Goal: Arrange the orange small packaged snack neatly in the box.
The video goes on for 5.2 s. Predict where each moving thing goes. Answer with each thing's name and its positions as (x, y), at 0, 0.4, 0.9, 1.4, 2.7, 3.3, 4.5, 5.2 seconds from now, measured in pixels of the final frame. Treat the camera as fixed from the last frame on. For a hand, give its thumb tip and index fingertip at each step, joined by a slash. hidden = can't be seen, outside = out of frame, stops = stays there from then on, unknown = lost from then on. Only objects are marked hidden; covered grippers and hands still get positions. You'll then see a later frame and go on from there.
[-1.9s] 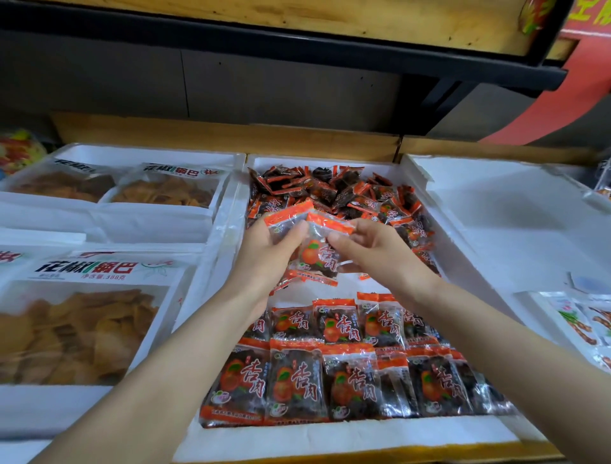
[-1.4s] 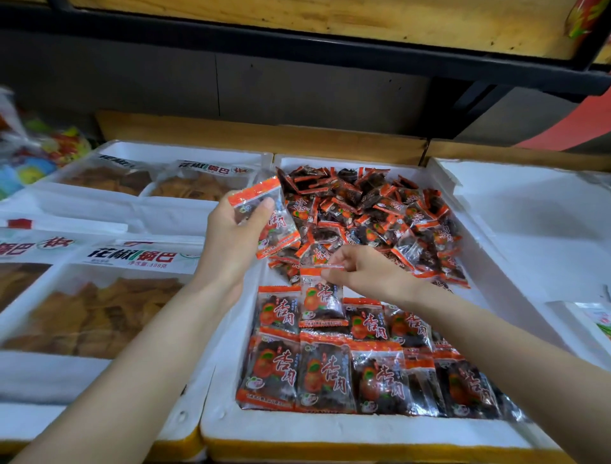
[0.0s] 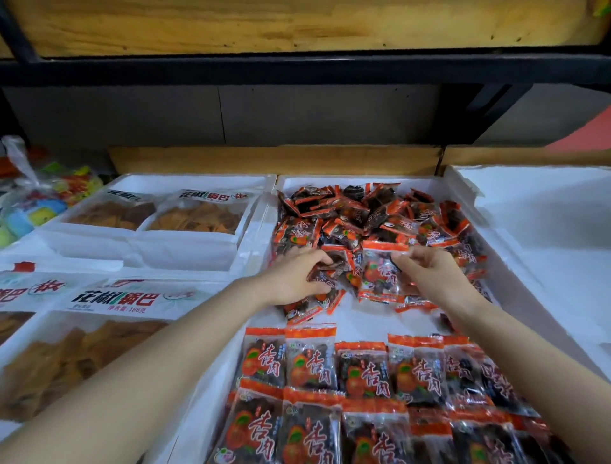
orange snack packet: (383, 273) (385, 276) (357, 243) (284, 221) (276, 219) (270, 216) (279, 224) (286, 227)
orange snack packet: hidden (306, 263) (323, 235) (256, 217) (251, 216) (244, 212) (254, 219) (261, 223)
orange snack packet: (327, 293) (327, 293) (327, 293) (327, 293) (327, 293) (327, 293) (353, 326) (359, 324)
left hand: (329, 285)/(331, 259) (308, 263)/(304, 239) (359, 238)/(364, 241) (301, 229)/(299, 217) (290, 221)/(289, 212) (286, 218)/(283, 209) (294, 226)/(293, 217) (300, 232)/(299, 220)
right hand: (391, 251)/(400, 271) (392, 255)/(405, 273) (361, 223)/(365, 237) (343, 291)/(327, 255) (288, 277)/(295, 264) (297, 285)/(290, 261) (301, 313)/(318, 322) (337, 260)/(331, 268)

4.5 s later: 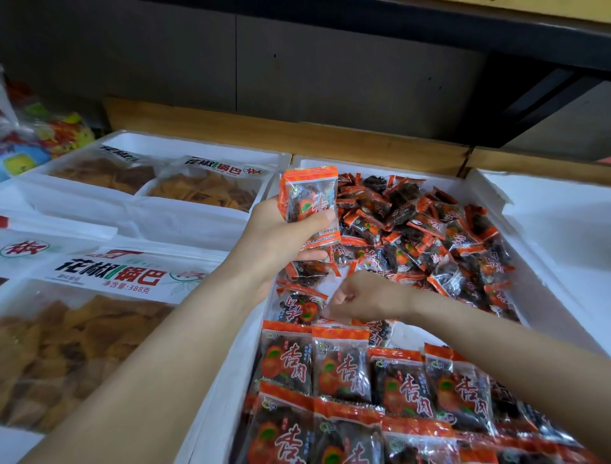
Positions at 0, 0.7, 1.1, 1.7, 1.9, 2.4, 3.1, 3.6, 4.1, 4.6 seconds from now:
orange snack packet: (312, 207) (320, 212) (328, 223) (330, 224) (330, 224) (334, 229) (353, 246) (349, 240) stops
orange snack packet: (284, 198) (292, 203) (301, 213) (302, 214) (303, 214) (308, 217) (327, 235) (322, 230) stops
orange snack packet: (372, 328) (381, 327) (381, 327) (381, 327) (335, 310) stops
orange snack packet: hidden (355, 284) (376, 280) (376, 280) (376, 280) (376, 280) (376, 280) (376, 280) (376, 280) hidden
orange snack packet: hidden hidden hidden hidden hidden (424, 331) (424, 327) (407, 300) (382, 321) (377, 331)
orange snack packet: hidden hidden hidden hidden hidden hidden hidden (487, 338) (487, 338) (462, 332)
left hand: (332, 211)/(328, 201) (338, 219)/(335, 206) (346, 228)/(343, 212) (347, 230)/(344, 213) (348, 231)/(345, 213) (352, 237)/(347, 217) (368, 258)/(368, 240) (365, 254)/(364, 233) stops
right hand: (318, 309)/(334, 320) (364, 255)/(356, 263) (407, 290)/(400, 290) (350, 305)/(364, 304) (329, 306)/(340, 302) (330, 299)/(330, 298) (427, 338)/(425, 310) (397, 299)/(404, 280) (373, 302)/(392, 318) (362, 309)/(373, 304)

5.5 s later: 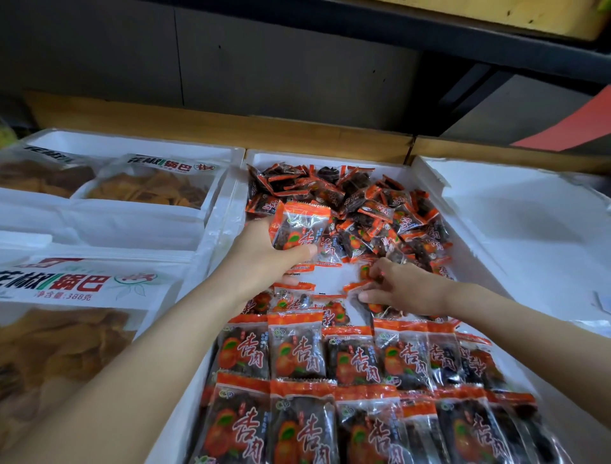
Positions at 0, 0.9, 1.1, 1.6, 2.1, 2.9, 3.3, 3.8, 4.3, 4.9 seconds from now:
orange snack packet: (303, 232) (305, 244) (310, 246) (371, 252) (400, 234) (380, 235) (383, 238) (380, 237) (376, 238) (375, 242)
orange snack packet: (277, 222) (282, 234) (287, 236) (329, 233) (370, 231) (350, 229) (352, 231) stops
orange snack packet: hidden hidden hidden hidden (440, 308) (402, 305) stops
orange snack packet: hidden hidden hidden hidden hidden hidden hidden (398, 266) (399, 259) (449, 294)
left hand: (318, 242)/(316, 224) (323, 252)/(321, 229) (329, 255)/(329, 233) (386, 274)/(383, 230) (401, 237)/(393, 221) (389, 234)/(368, 211) (389, 237)/(367, 208) (386, 235)/(362, 207) (379, 236)/(353, 207) (380, 239)/(352, 208)
right hand: (355, 296)/(369, 275) (366, 299)/(367, 286) (374, 281)/(376, 271) (390, 246)/(393, 255) (438, 269)/(435, 261) (394, 302)/(409, 289) (387, 304)/(409, 284) (395, 265)/(404, 241) (393, 273)/(406, 261) (445, 293)/(434, 287)

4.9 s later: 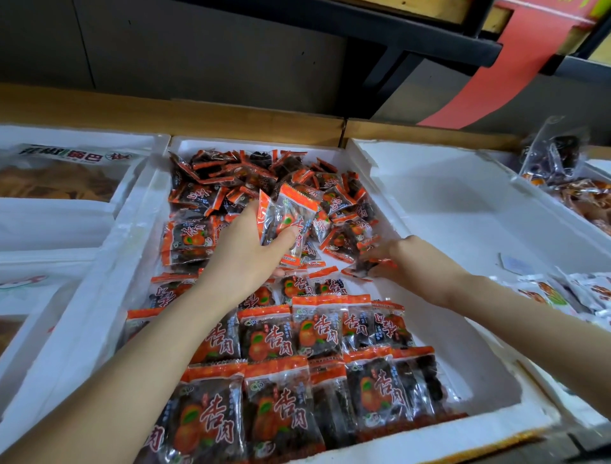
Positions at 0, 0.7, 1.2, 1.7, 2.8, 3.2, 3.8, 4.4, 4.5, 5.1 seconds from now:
orange snack packet: (292, 224) (292, 227) (285, 230) (289, 228) (118, 189) (98, 205) (86, 220) (183, 205) (220, 218) (225, 277)
orange snack packet: (266, 217) (266, 220) (258, 223) (256, 225) (54, 198) (32, 216) (14, 231) (72, 234) (59, 224) (103, 247)
orange snack packet: (368, 267) (361, 281) (361, 281) (361, 281) hidden hidden hidden hidden hidden hidden
orange snack packet: hidden (344, 241) (347, 230) (334, 200) (190, 254) (169, 282) (173, 285) stops
left hand: (293, 220)/(270, 192) (293, 224)/(272, 199) (293, 220)/(284, 211) (302, 214)/(274, 213) (121, 188)/(121, 170) (100, 199)/(107, 182) (85, 212)/(97, 199) (97, 210)/(108, 205) (78, 201)/(89, 199) (113, 231)/(122, 234)
right hand: (364, 267)/(356, 262) (367, 290)/(346, 278) (344, 239)/(349, 213) (343, 198)/(337, 189) (184, 245)/(213, 247) (169, 270)/(184, 270) (172, 296)/(168, 285) (183, 189)/(199, 222) (215, 197)/(230, 222) (220, 267)/(238, 264)

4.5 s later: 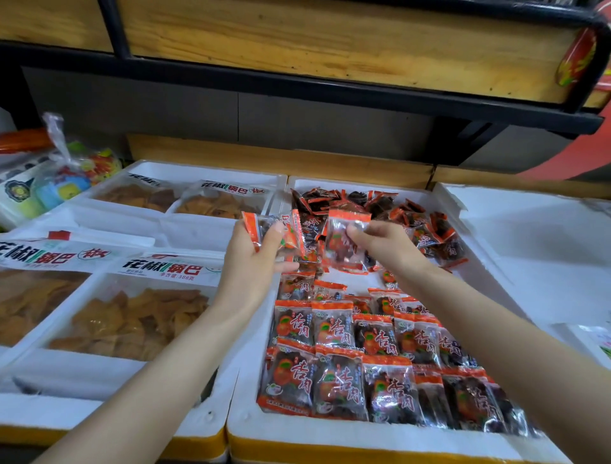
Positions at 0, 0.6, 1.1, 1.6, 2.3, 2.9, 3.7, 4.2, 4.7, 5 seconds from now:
orange snack packet: (346, 241) (333, 289) stops
orange snack packet: (273, 234) (292, 251) (308, 259) (393, 256) (363, 298) stops
orange snack packet: hidden hidden hidden (317, 249) (317, 249) (314, 253) (279, 221) (306, 248) (313, 229) (342, 227)
orange snack packet: hidden hidden hidden hidden hidden (341, 250) (320, 247) (327, 246) (329, 239) (358, 242)
orange snack packet: hidden hidden hidden hidden hidden hidden hidden (348, 235) (359, 225) (392, 234)
left hand: (279, 222)/(278, 221) (290, 242)/(295, 245) (313, 250)/(309, 251) (355, 265)/(356, 255) (348, 285)/(348, 277) (314, 257)/(315, 236) (273, 214)/(274, 209) (303, 231)/(312, 233) (330, 232)/(316, 215) (353, 230)/(343, 211)
right hand: (345, 226)/(351, 245) (332, 280)/(342, 281) (331, 259)/(321, 265) (392, 238)/(395, 253) (355, 277)/(357, 288) (330, 260)/(334, 268) (334, 236)/(338, 245) (349, 239)/(349, 242) (370, 219)/(370, 223) (387, 238)/(382, 237)

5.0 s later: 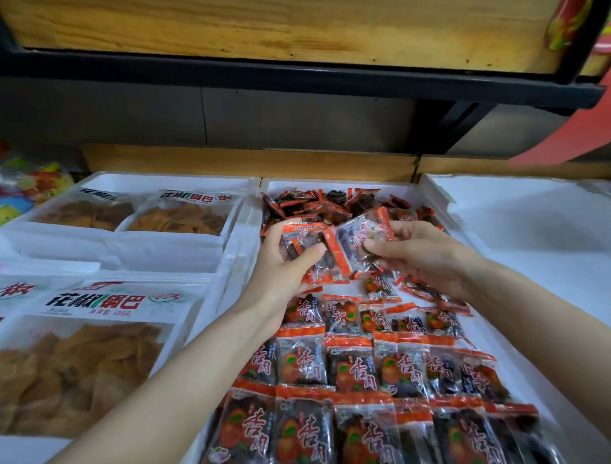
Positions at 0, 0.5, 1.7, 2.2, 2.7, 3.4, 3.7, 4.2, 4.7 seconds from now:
orange snack packet: (300, 241) (346, 238) (340, 258) (357, 254) (360, 271) (360, 277) (375, 283) (438, 279) (487, 283)
orange snack packet: (324, 256) (370, 253) (360, 270) (380, 272) (424, 294) (411, 317) (420, 318) stops
orange snack packet: (368, 241) (381, 302) (384, 317) (384, 317) (384, 317) (384, 317) (384, 317) hidden hidden
left hand: (321, 241)/(309, 218) (362, 240)/(338, 213) (348, 242)/(354, 245) (373, 256)/(366, 245) (354, 259)/(341, 243) (356, 263)/(338, 240) (370, 283)/(369, 244) (429, 298)/(428, 264) (445, 286)/(443, 266)
right hand: (361, 246)/(356, 245) (377, 295)/(389, 304) (365, 287)/(363, 272) (382, 265)/(376, 271) (421, 280)/(420, 283) (396, 301)/(390, 301) (397, 264)/(388, 272) (416, 291)/(410, 253) (466, 271)/(478, 283)

